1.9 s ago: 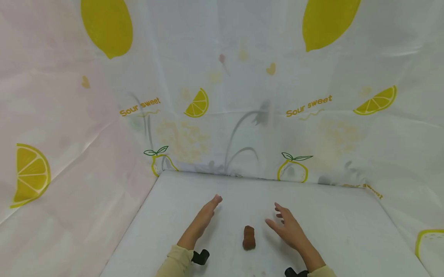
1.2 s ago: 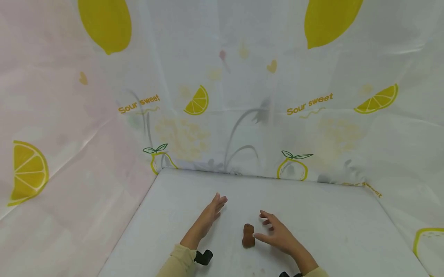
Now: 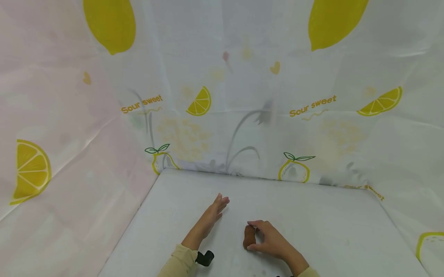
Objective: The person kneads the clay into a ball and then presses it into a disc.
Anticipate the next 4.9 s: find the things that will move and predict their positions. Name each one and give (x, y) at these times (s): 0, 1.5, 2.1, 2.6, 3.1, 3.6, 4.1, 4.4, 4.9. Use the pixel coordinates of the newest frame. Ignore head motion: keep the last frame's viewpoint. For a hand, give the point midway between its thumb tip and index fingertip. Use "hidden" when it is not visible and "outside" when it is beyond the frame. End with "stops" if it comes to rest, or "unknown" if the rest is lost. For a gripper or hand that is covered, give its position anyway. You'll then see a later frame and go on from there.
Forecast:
brown lump of clay: (249, 237) (244, 212) (243, 212) (240, 212) stops
left hand: (221, 198) (229, 189) (228, 187) (227, 184) (232, 185) (231, 191) (228, 190) (224, 187) (225, 187)
right hand: (244, 235) (240, 211) (237, 210) (237, 205) (238, 203) (241, 191) (242, 189) (239, 194) (239, 197)

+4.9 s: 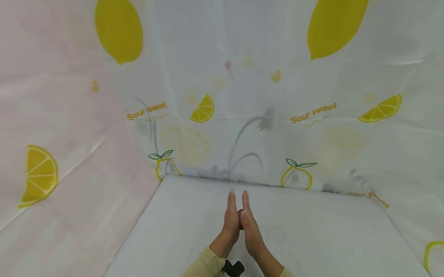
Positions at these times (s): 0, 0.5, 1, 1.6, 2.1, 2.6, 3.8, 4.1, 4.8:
brown lump of clay: (241, 219) (244, 218) (244, 216) (244, 218) (246, 218) (249, 215) (252, 216) (253, 215) (244, 217)
left hand: (227, 192) (232, 193) (229, 191) (230, 187) (236, 192) (238, 191) (242, 193) (243, 194) (229, 187)
right hand: (241, 202) (249, 193) (247, 195) (245, 200) (250, 196) (255, 193) (258, 192) (261, 190) (247, 200)

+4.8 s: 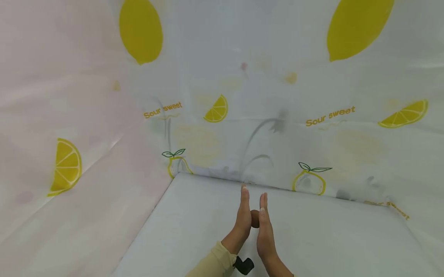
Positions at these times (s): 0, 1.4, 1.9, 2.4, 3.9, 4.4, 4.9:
brown lump of clay: (255, 219) (257, 218) (262, 217) (262, 215) (258, 215) (257, 219) (266, 216)
left hand: (240, 188) (246, 189) (250, 195) (249, 189) (245, 185) (249, 192) (255, 194)
right hand: (258, 202) (261, 200) (270, 189) (269, 192) (265, 197) (261, 197) (272, 190)

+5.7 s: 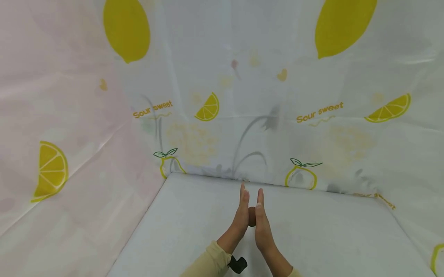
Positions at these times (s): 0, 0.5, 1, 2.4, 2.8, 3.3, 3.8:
brown lump of clay: (252, 216) (257, 214) (253, 215) (259, 217) (254, 219) (255, 218) (261, 215)
left hand: (241, 188) (246, 193) (241, 187) (245, 191) (243, 190) (246, 192) (251, 193)
right hand: (257, 197) (262, 188) (257, 195) (263, 194) (256, 200) (259, 196) (267, 190)

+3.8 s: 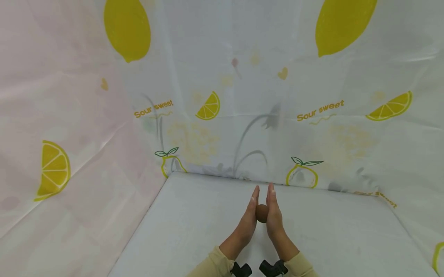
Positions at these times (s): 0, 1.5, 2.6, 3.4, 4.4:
brown lump of clay: (262, 213) (260, 214) (257, 215) (252, 216) (260, 215)
left hand: (252, 191) (248, 189) (247, 190) (240, 186) unknown
right hand: (268, 189) (267, 189) (263, 187) (254, 196) (264, 189)

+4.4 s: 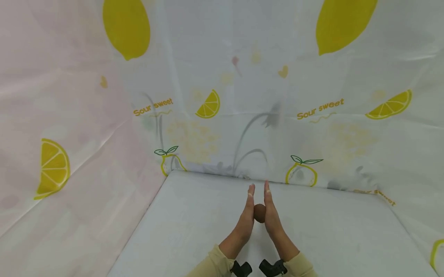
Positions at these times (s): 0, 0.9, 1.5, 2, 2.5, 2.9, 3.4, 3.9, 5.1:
brown lump of clay: (259, 213) (251, 215) (261, 214) (251, 217) (253, 215) (259, 213) (251, 215) stops
right hand: (263, 188) (255, 195) (265, 188) (254, 198) (256, 192) (264, 185) (255, 197) (256, 193) (254, 196)

